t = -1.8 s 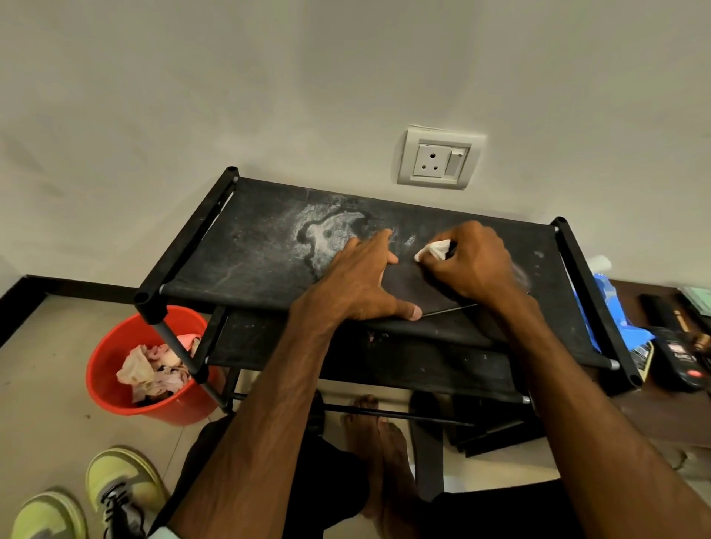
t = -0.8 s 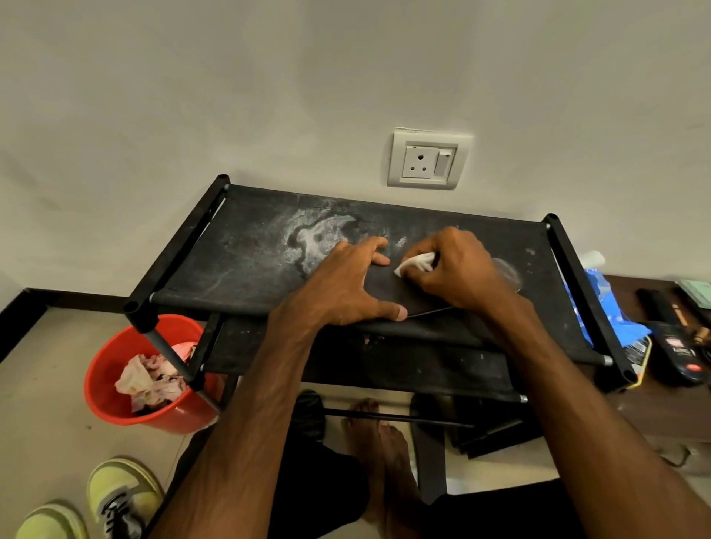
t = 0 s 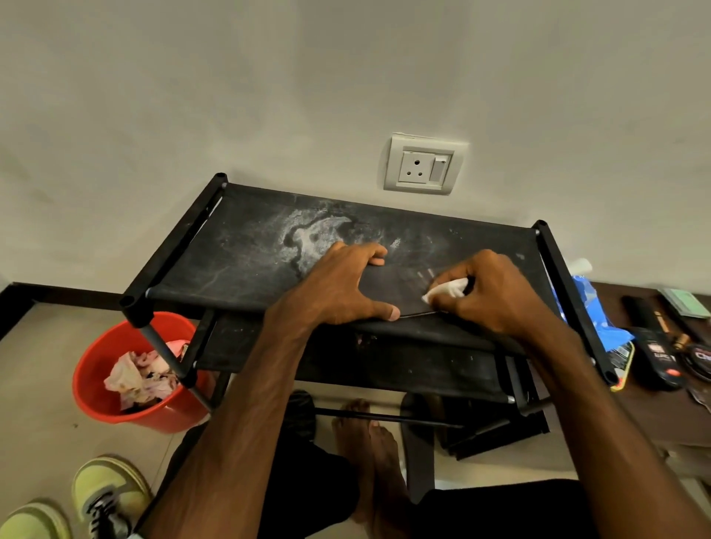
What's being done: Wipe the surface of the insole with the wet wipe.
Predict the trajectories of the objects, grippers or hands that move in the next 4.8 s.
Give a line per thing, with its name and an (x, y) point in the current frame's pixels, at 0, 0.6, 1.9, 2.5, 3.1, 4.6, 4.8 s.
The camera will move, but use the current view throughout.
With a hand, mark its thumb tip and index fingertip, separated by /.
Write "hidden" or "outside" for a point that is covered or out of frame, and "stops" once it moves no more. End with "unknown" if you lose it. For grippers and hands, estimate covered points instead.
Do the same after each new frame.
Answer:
white wet wipe: (447, 290) (452, 278) (433, 300) (436, 290) (406, 291) (421, 261) (448, 256)
right hand: (429, 296)/(428, 293) (439, 282)/(434, 276) (421, 308)/(412, 307) (424, 295)/(418, 296) (395, 296)/(394, 294) (411, 264)/(407, 261) (433, 254)/(434, 255)

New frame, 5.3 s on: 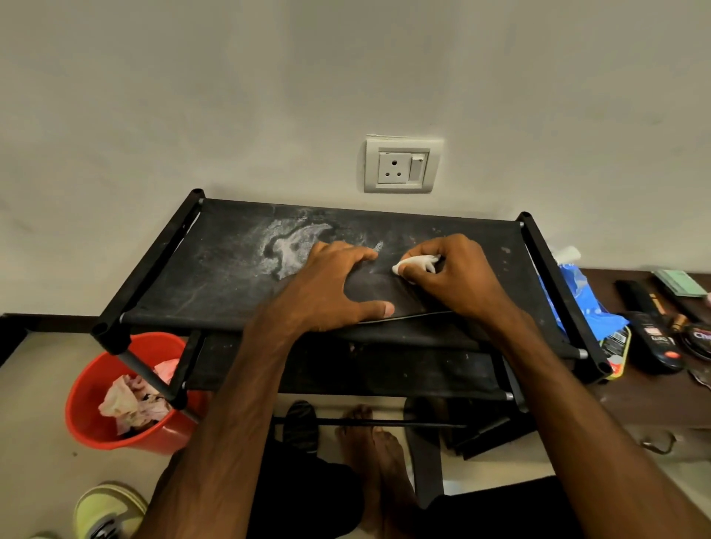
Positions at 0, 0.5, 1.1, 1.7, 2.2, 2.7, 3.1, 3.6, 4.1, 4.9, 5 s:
white wet wipe: (418, 263) (397, 269) (391, 273) (394, 274) (391, 280) (399, 283) (397, 286) (398, 278) (404, 271) (411, 290) (431, 285)
dark grey insole: (391, 293) (375, 294) (374, 294) (376, 296) stops
left hand: (390, 309)/(375, 250) (389, 311)/(378, 268) (389, 310)/(381, 269) (390, 311)/(380, 271) (391, 310)/(383, 273) (391, 313)/(376, 268) stops
right hand: (402, 266)/(399, 266) (388, 275)/(381, 272) (377, 278)/(373, 276) (384, 281)/(376, 277) (384, 290)/(368, 282) (388, 293)/(377, 286) (387, 297)/(374, 291) (390, 288)/(379, 281) (396, 279)/(386, 274) (401, 300)/(389, 296) (416, 294)/(410, 293)

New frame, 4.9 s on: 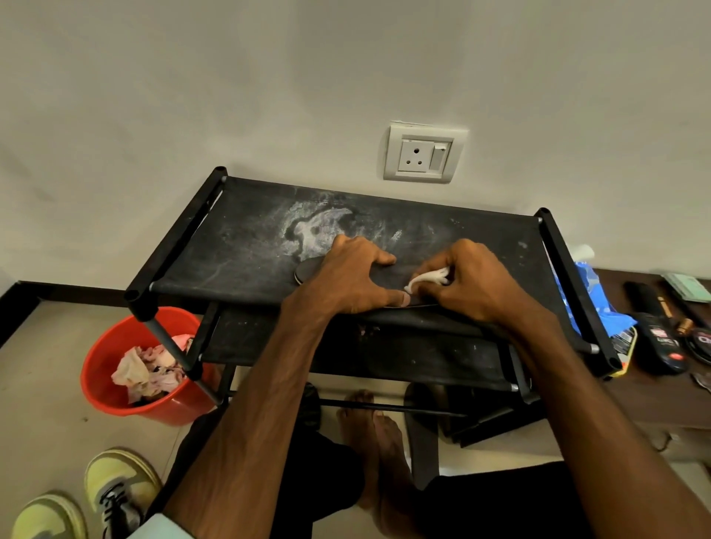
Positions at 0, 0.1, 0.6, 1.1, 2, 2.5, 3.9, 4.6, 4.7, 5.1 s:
white wet wipe: (429, 278) (448, 274) (449, 281) (445, 292) (473, 278) (461, 280) (433, 281) (412, 268) (419, 262) (486, 248)
left hand: (409, 298)/(393, 253) (410, 298)/(394, 254) (408, 298)/(391, 253) (406, 297)/(389, 253) (406, 295)/(394, 252) (422, 304)/(406, 255) (409, 302)/(402, 254) stops
right hand: (418, 287)/(406, 283) (434, 282)/(428, 280) (437, 287)/(430, 284) (433, 300)/(424, 296) (456, 278)/(458, 273) (442, 281)/(441, 279) (420, 284)/(419, 279) (404, 272)/(398, 269) (406, 265)/(406, 259) (468, 243)/(469, 244)

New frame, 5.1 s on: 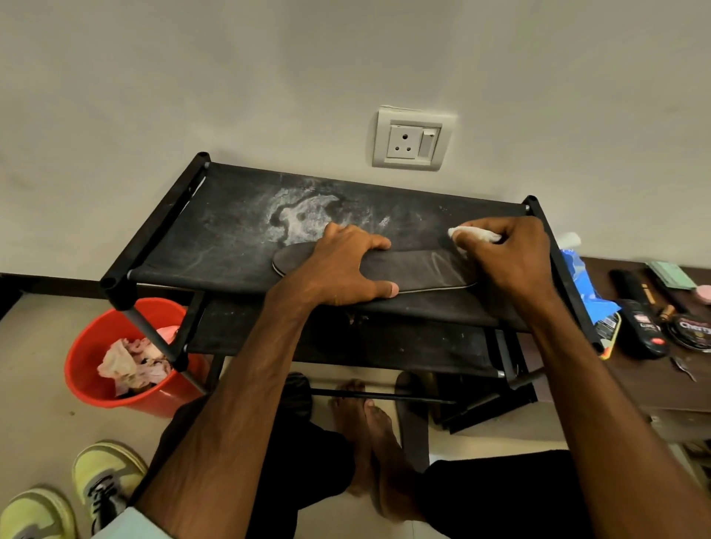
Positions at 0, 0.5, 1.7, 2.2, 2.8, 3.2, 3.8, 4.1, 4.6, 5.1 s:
white wet wipe: (474, 233) (466, 246) (446, 245) (445, 246) (439, 249) (447, 249) (453, 247) (475, 244) (419, 257) (433, 257)
dark grey insole: (375, 268) (370, 267) (361, 264) stops
left hand: (396, 287)/(389, 238) (432, 286)/(419, 240) (416, 284)/(402, 244) stops
right hand: (457, 228)/(458, 229) (452, 242)/(449, 239) (439, 245)/(429, 245) (442, 251)/(428, 248) (437, 257)/(423, 248) (441, 258)/(429, 248) (447, 254)/(437, 245) (457, 242)/(455, 242) (411, 263)/(400, 258) (428, 264)/(416, 258)

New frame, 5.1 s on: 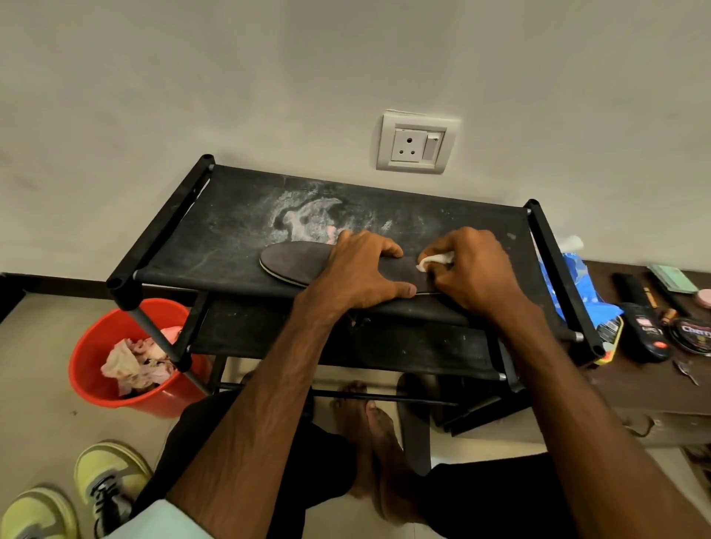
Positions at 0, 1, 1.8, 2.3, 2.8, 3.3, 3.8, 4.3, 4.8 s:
white wet wipe: (437, 260) (476, 262) (433, 280) (435, 281) (503, 250) (472, 264) (423, 272) (464, 264) (453, 269)
dark grey insole: (362, 269) (365, 268) (361, 268) (362, 269) (366, 267) (364, 269) (365, 269) (384, 270) (384, 270)
left hand: (417, 287)/(401, 249) (420, 286)/(403, 248) (416, 287)/(400, 249) (415, 287)/(399, 249) (419, 287)/(403, 248) (416, 287)/(402, 249) (416, 288)/(403, 246) (380, 289)/(372, 243) (400, 288)/(388, 244)
right hand: (432, 267)/(419, 261) (467, 268)/(458, 262) (424, 287)/(413, 280) (423, 289)/(417, 282) (485, 244)/(487, 241) (458, 266)/(457, 263) (414, 279)/(404, 273) (451, 267)/(449, 261) (445, 275)/(439, 269)

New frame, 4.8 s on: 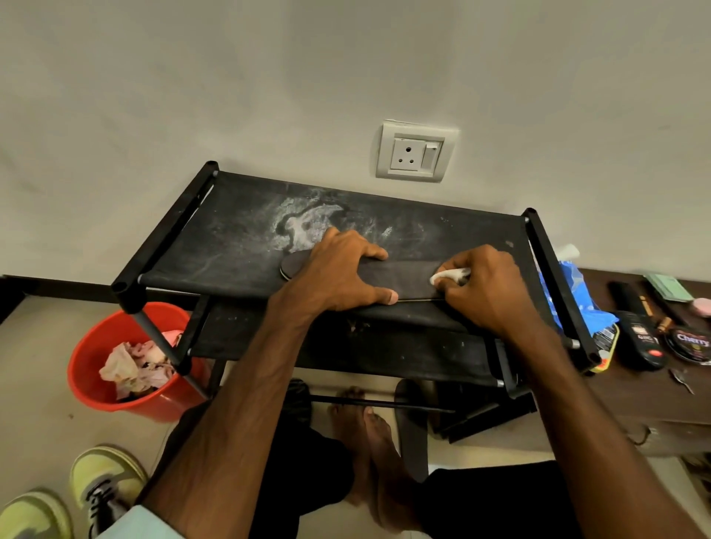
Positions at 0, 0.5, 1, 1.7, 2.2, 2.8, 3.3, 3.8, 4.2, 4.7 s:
white wet wipe: (450, 276) (464, 269) (464, 259) (418, 257) (458, 263) (423, 282) (437, 263) (461, 273) (453, 269) (443, 261)
dark grey insole: (382, 277) (383, 277) (387, 276) (384, 277) (385, 277) (385, 276) (391, 276) (404, 280) (408, 281) (412, 281)
left hand: (397, 295)/(387, 251) (399, 294)/(388, 251) (400, 293)/(389, 252) (399, 295)/(389, 253) (399, 295)/(388, 253) (397, 296)/(386, 250) (370, 298)/(363, 245) (408, 298)/(390, 239) (392, 298)/(373, 250) (393, 298)/(373, 251)
right hand: (442, 282)/(436, 276) (453, 271)/(450, 268) (450, 262)/(448, 259) (410, 259)/(405, 258) (447, 266)/(444, 262) (412, 284)/(409, 283) (436, 266)/(429, 254) (452, 274)/(445, 266) (452, 274)/(441, 269) (439, 271)/(426, 265)

